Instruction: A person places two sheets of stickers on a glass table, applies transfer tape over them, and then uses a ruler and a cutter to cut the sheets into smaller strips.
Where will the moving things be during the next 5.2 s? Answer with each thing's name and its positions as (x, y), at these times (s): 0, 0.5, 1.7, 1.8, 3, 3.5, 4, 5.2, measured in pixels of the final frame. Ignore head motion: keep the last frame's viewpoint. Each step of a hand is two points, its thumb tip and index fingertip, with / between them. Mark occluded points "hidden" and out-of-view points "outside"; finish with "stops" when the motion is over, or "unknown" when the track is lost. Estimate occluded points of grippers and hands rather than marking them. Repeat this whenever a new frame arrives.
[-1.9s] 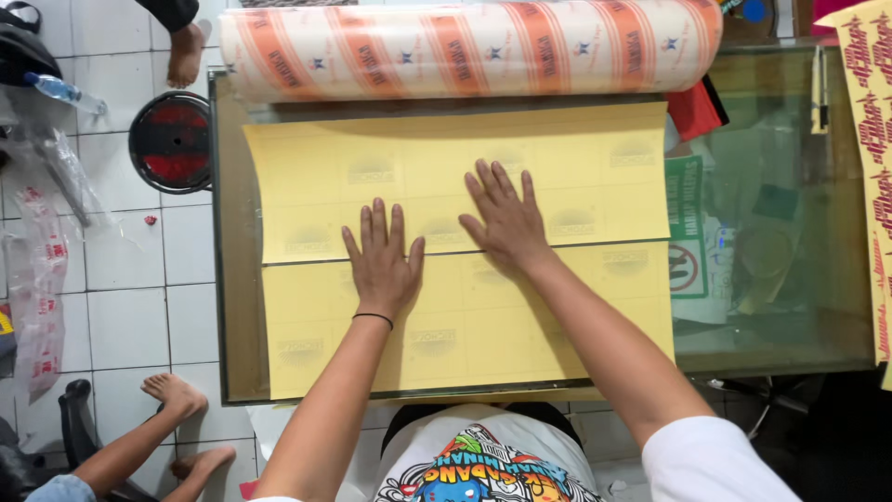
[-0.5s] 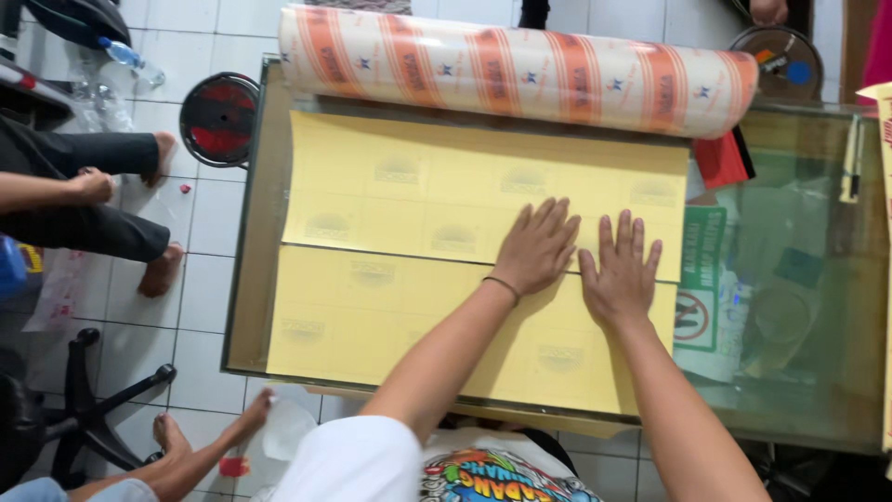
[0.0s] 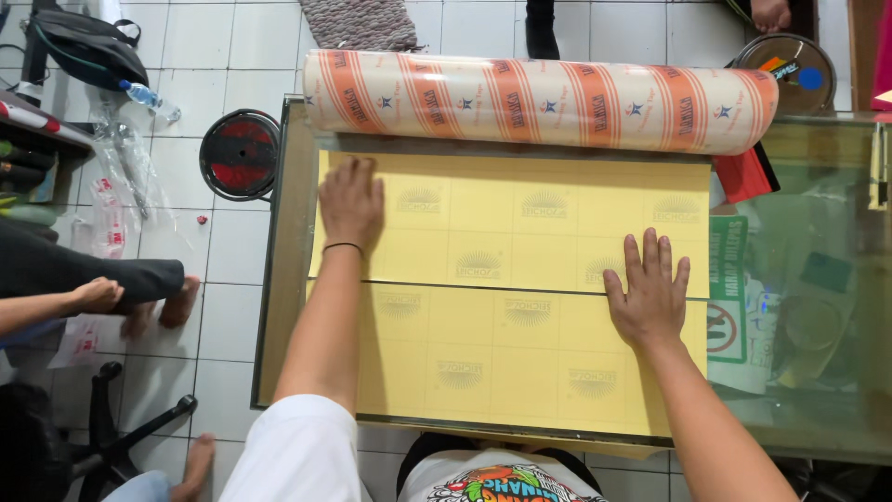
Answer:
red squeegee with black edge: (746, 174) (746, 174) (746, 174) (746, 174) (746, 174) (746, 174) (745, 169) (805, 207)
left hand: (381, 185)/(376, 173) (367, 202)/(345, 172) (363, 309)/(342, 270) (369, 318)/(338, 274) (329, 426)/(326, 406) (395, 301)/(368, 266) (475, 275)/(440, 242) (389, 189)/(350, 166)
right hand: (608, 278)/(629, 248) (612, 275)/(632, 242) (620, 326)/(654, 285) (618, 331)/(659, 287) (666, 447)/(671, 410) (594, 300)/(610, 269) (705, 218)/(728, 190) (534, 165)/(550, 71)

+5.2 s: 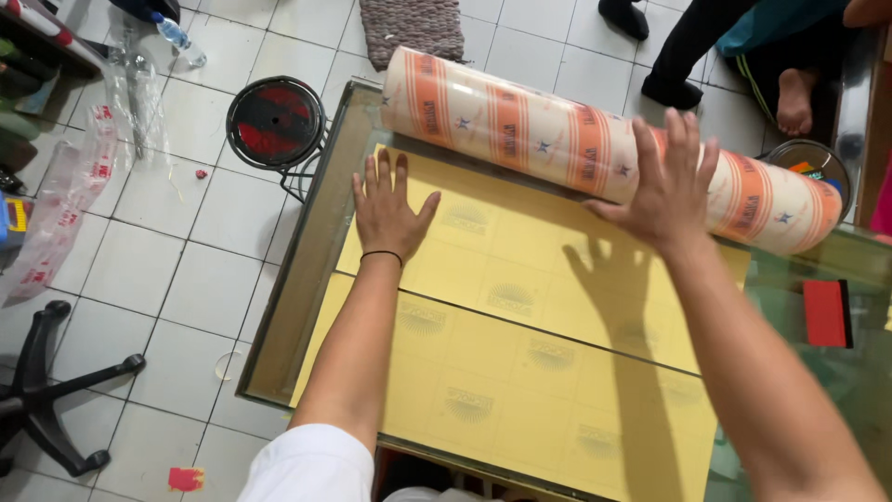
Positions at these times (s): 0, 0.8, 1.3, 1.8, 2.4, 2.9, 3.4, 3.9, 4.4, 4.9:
orange-striped transfer tape roll: (610, 151) (593, 208) (590, 344) (549, 393) (547, 428) (544, 450) (543, 457) (519, 457) (508, 441) (502, 440)
yellow sheet with grey logos: (541, 259) (521, 315) (527, 417) (515, 432) (513, 447) (506, 449) (498, 443) stops
yellow sheet with grey logos: (502, 397) (503, 443) outside outside outside outside (478, 498) stops
left hand: (441, 201)/(404, 167) (509, 312)/(484, 269) (499, 443)/(469, 399) (466, 464)/(421, 440) (468, 462)/(404, 448) (471, 460)/(400, 450) outside outside outside outside
right hand: (593, 213)/(640, 128) (597, 260)/(618, 180) (597, 393)/(613, 307) (564, 442)/(571, 355) (571, 485)/(563, 387) outside/(566, 406) outside/(567, 410) outside/(558, 414) stops

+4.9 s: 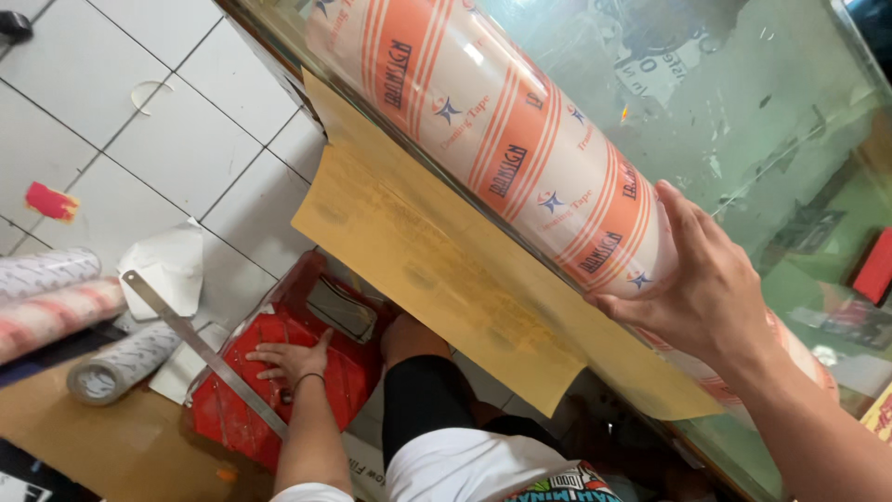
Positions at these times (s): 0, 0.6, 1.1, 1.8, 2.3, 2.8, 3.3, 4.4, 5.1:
orange-striped transfer tape roll: (574, 195) (595, 207) (623, 226) (618, 233) (611, 240) (628, 239) (690, 152) (684, 170) (701, 177)
yellow sheet with grey logos: (481, 258) (481, 258) (487, 282) (482, 276) (480, 272) (494, 277) (504, 272) (481, 265) (481, 265)
red plastic stool: (286, 365) (223, 313) (213, 294) stops
steel ruler: (209, 357) (128, 345) (110, 334) stops
left hand: (333, 335)/(256, 357) (323, 340)/(278, 330) (493, 270)/(409, 195) (486, 234)/(429, 173) (480, 226)/(422, 175) (462, 208)/(425, 170) (472, 203)/(424, 173) (520, 203)/(471, 149) (541, 198)/(507, 139)
right hand: (602, 309)/(665, 193) (606, 309)/(668, 193) (607, 311)/(666, 192) (596, 317)/(660, 203) (590, 326)/(655, 212) (574, 309)/(672, 249) (640, 223)/(737, 123) (627, 245)/(730, 142) (593, 232)/(730, 165)

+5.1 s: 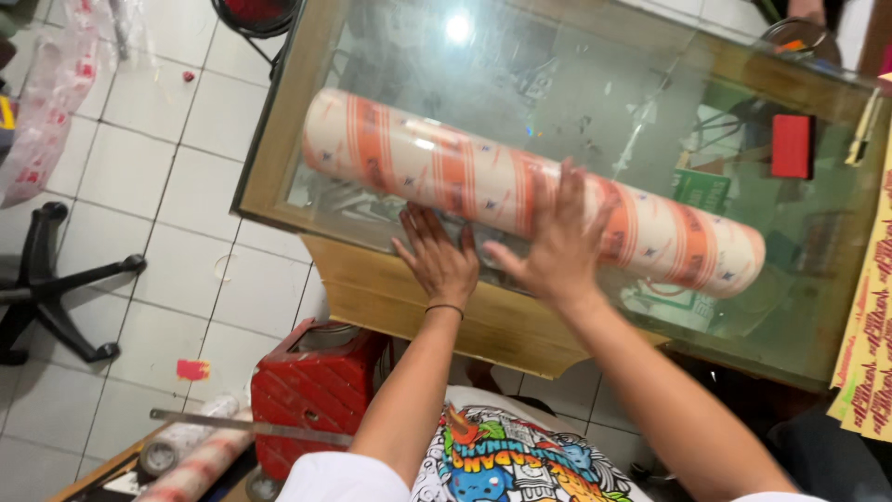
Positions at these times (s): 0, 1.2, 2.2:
orange-striped transfer tape roll: (530, 194) outside outside
right hand: (488, 253)/(539, 181) outside outside

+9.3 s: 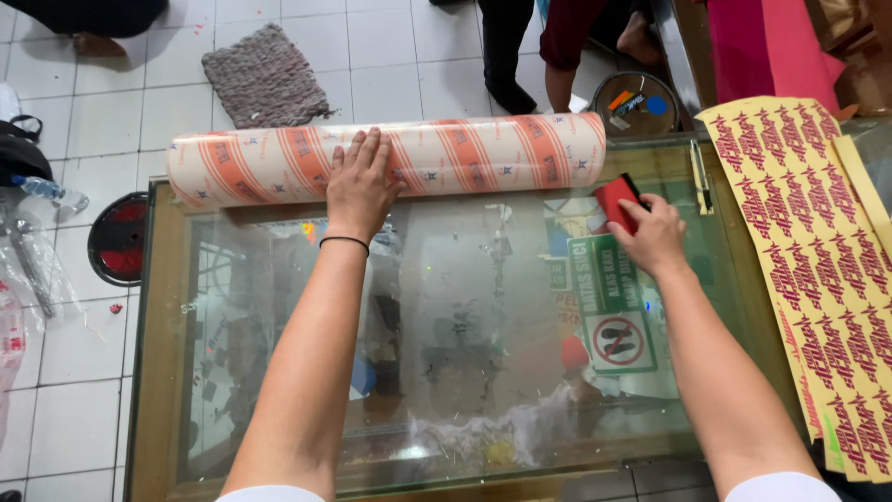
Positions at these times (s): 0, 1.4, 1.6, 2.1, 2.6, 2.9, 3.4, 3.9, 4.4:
red squeegee with black edge: (620, 202) (596, 201) (595, 201) (598, 201) stops
yellow sticker sheet with red lettering: (815, 272) (815, 272) (815, 272) (815, 272) (815, 272) (815, 272) (815, 272) (815, 272) (772, 263)
left hand: (407, 192)/(390, 139) (422, 202)/(394, 141) (423, 202)/(396, 140) (423, 206)/(393, 143) (349, 362)/(323, 339) (261, 484)/(246, 479) (274, 485)/(251, 475) (668, 441)/(666, 397) (765, 455)/(765, 418)
right hand: (612, 231)/(621, 207) (591, 235)/(604, 200) (591, 236)/(605, 198) (591, 233)/(612, 194) (553, 340)/(577, 304) (569, 418)/(590, 391) (670, 452)/(704, 430) (831, 453)/(882, 447) (830, 449)/(871, 420)

